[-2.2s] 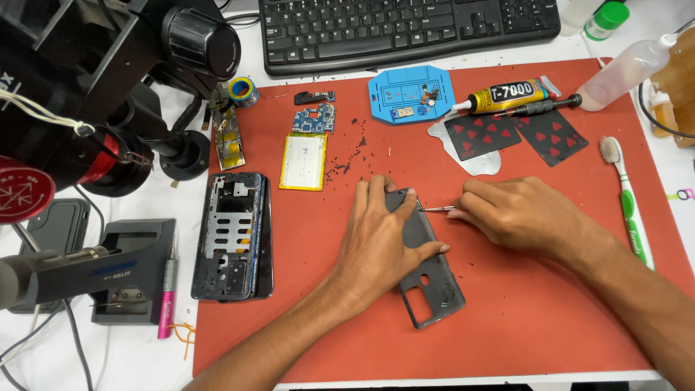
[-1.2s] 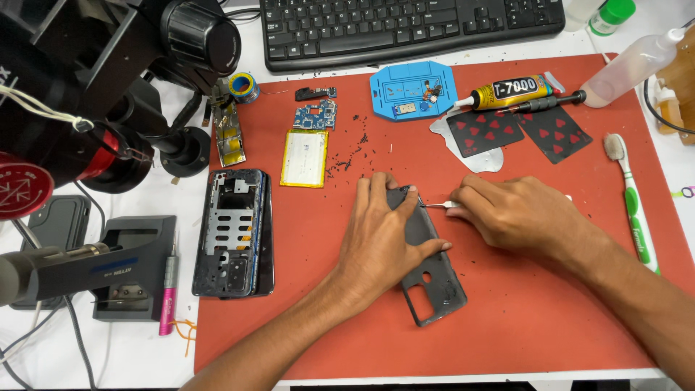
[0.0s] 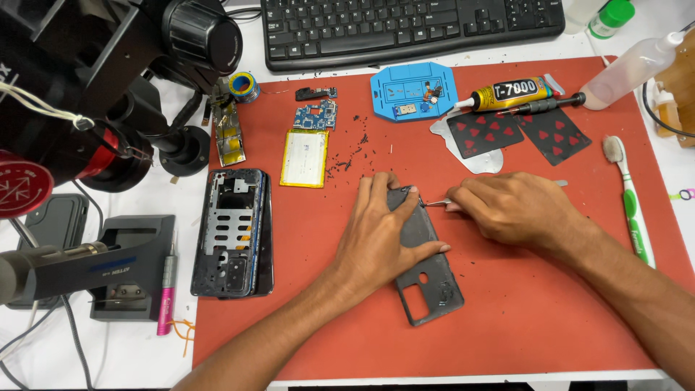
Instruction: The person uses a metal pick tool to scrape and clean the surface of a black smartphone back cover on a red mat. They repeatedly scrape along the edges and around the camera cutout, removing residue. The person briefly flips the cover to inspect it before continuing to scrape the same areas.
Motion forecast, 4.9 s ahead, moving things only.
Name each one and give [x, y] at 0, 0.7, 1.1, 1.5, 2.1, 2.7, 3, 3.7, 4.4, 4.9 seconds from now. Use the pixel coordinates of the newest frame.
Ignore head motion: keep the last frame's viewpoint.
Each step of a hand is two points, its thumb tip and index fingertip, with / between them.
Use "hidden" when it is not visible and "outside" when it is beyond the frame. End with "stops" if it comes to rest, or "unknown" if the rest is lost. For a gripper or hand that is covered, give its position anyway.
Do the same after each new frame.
black phone back cover: [426, 264] [423, 264] [420, 263] [416, 264] [416, 264] [416, 264] [415, 264] [416, 265] [423, 278] [424, 280]
metal tweezer-like pick tool: [446, 202] [447, 199] [447, 198] [452, 199] [454, 201] [453, 200] [453, 201] [443, 202] [556, 195] [557, 200]
left hand: [445, 246]/[416, 193] [446, 250]/[423, 195] [443, 253]/[426, 195] [444, 260]/[431, 198] [444, 260]/[430, 201] [444, 261]/[431, 199] [444, 260]/[432, 196] [446, 258]/[435, 194] [437, 241]/[423, 237] [435, 244]/[417, 244]
right hand: [454, 204]/[461, 198] [460, 197]/[457, 193] [455, 191]/[460, 188] [459, 193]/[473, 195] [459, 198]/[467, 195] [462, 194]/[473, 198] [460, 202]/[461, 195] [457, 200]/[446, 190] [453, 235]/[465, 232] [444, 236]/[471, 236]

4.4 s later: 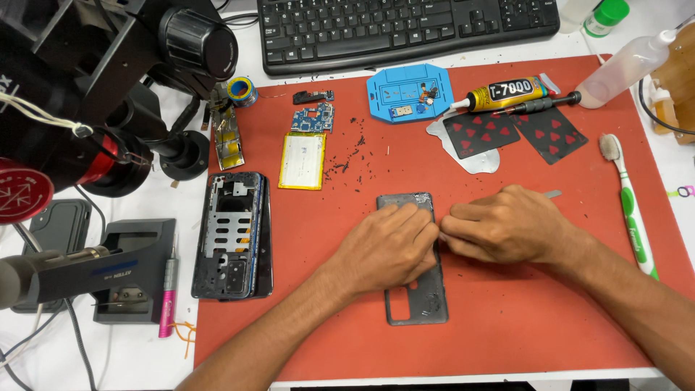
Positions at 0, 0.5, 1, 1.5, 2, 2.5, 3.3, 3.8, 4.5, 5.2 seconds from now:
black phone back cover: [421, 278] [422, 280] [423, 286] [424, 289] [424, 289] [419, 274] [422, 281] [412, 259] [429, 269] [438, 249]
metal tweezer-like pick tool: [552, 194] [552, 199] [553, 204] [553, 210] [508, 210] [464, 211] [562, 205] [451, 191] [460, 191] [429, 209]
left hand: [434, 241]/[421, 238] [431, 244]/[414, 245] [419, 242]/[410, 247] [425, 237]/[412, 246] [423, 236]/[413, 246] [422, 223]/[412, 229] [417, 244]/[410, 246] [371, 177]/[356, 192] [443, 259]/[422, 208] [423, 234]/[393, 202]
right hand: [450, 235]/[462, 232] [441, 236]/[468, 236] [435, 233]/[465, 240] [433, 233]/[461, 234] [437, 227]/[470, 238] [454, 208]/[438, 212] [443, 233]/[469, 239] [459, 193]/[456, 187] [455, 208]/[452, 187] [444, 218]/[452, 224]

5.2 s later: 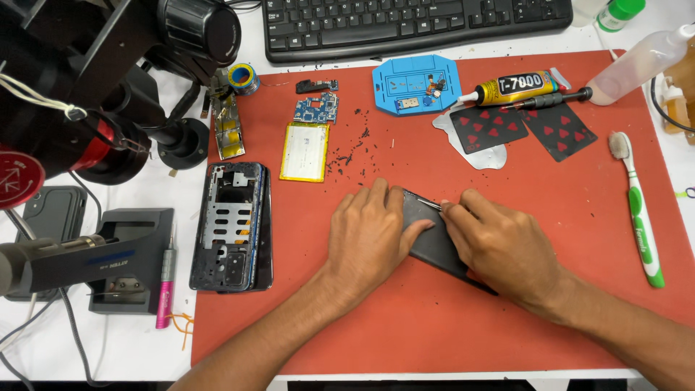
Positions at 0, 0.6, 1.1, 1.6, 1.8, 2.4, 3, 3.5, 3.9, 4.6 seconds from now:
black phone back cover: [440, 244] [438, 244] [440, 244] [445, 244] [446, 244] [454, 241] [423, 258] [417, 257] [417, 257] [417, 264]
metal tweezer-like pick tool: [432, 204] [429, 202] [429, 202] [436, 202] [437, 202] [439, 191] [444, 198] [441, 199] [442, 196] [448, 194]
left hand: [425, 229]/[396, 196] [424, 227]/[394, 198] [427, 228]/[395, 197] [425, 230]/[397, 199] [423, 229]/[401, 197] [446, 269]/[410, 205] [408, 282]/[408, 209] [401, 282]/[412, 206] [404, 283]/[413, 207] [411, 258]/[408, 212]
right hand: [447, 214]/[455, 220] [450, 208]/[451, 220] [448, 210]/[452, 221] [443, 205]/[446, 208] [447, 200]/[447, 202] [461, 183]/[453, 192] [466, 197]/[460, 199] [464, 192]/[453, 196] [449, 189]/[446, 189] [442, 198]/[444, 183]

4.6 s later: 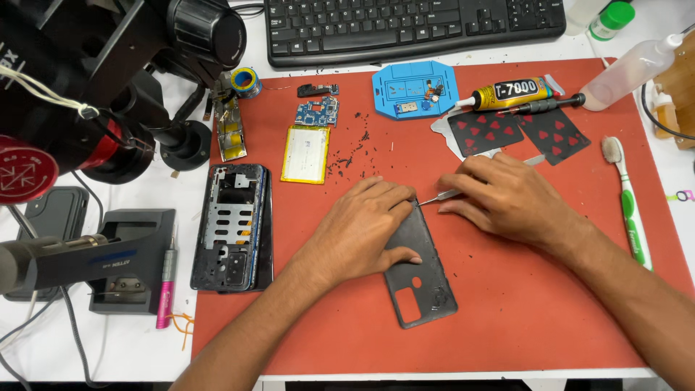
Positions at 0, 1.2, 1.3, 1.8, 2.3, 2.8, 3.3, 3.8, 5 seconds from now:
right hand: [440, 200]/[442, 184] [453, 187]/[454, 191] [446, 193]/[451, 191] [442, 198]/[452, 193] [450, 195]/[442, 184] [449, 194]/[459, 193] [450, 197]/[468, 196] [452, 195]/[460, 196] [447, 202]/[439, 175]

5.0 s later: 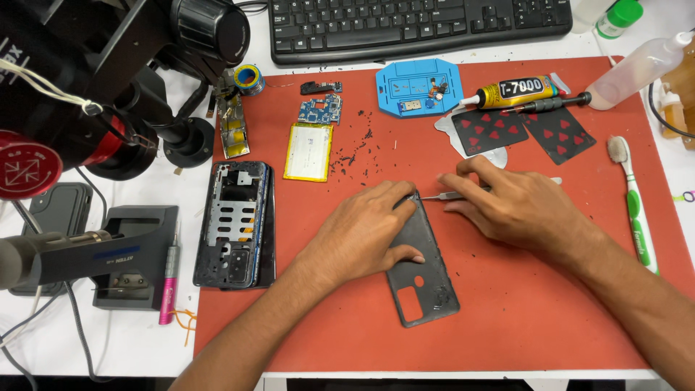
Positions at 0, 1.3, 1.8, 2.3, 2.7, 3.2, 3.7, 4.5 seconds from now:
left hand: [421, 260]/[409, 210] [420, 259]/[409, 211] [409, 257]/[409, 212] [420, 259]/[409, 211] [420, 259]/[410, 211] [421, 260]/[410, 211] [421, 262]/[410, 211] [408, 262]/[401, 222]
right hand: [450, 202]/[443, 174] [457, 182]/[460, 187] [438, 193]/[451, 181] [442, 201]/[450, 186] [451, 192]/[466, 192] [450, 193]/[459, 187] [443, 195]/[472, 194] [454, 188]/[464, 184]

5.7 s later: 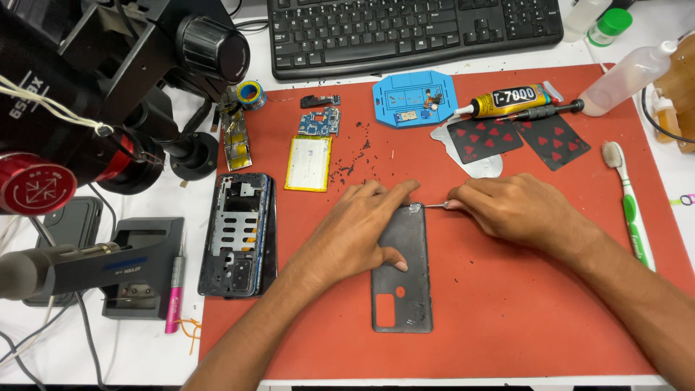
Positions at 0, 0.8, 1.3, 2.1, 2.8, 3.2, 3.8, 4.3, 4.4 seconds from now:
black phone back cover: [401, 272] [400, 273] [393, 285] [401, 221] [400, 221] [399, 220] [400, 221] [401, 223] [398, 215]
metal tweezer-like pick tool: [445, 205] [449, 198] [452, 196] [464, 216] [461, 225] [460, 226] [458, 221] stops
left hand: [407, 274]/[417, 186] [406, 271]/[416, 199] [426, 273]/[419, 223] [401, 257]/[423, 238] [402, 255]/[423, 236] stops
right hand: [457, 203]/[458, 200] [454, 197]/[465, 194] [446, 201]/[462, 188] [457, 224]/[465, 215] [462, 231]/[467, 228] [460, 232]/[467, 227] [459, 219]/[461, 218] [459, 227]/[458, 223] [458, 216]/[472, 218]

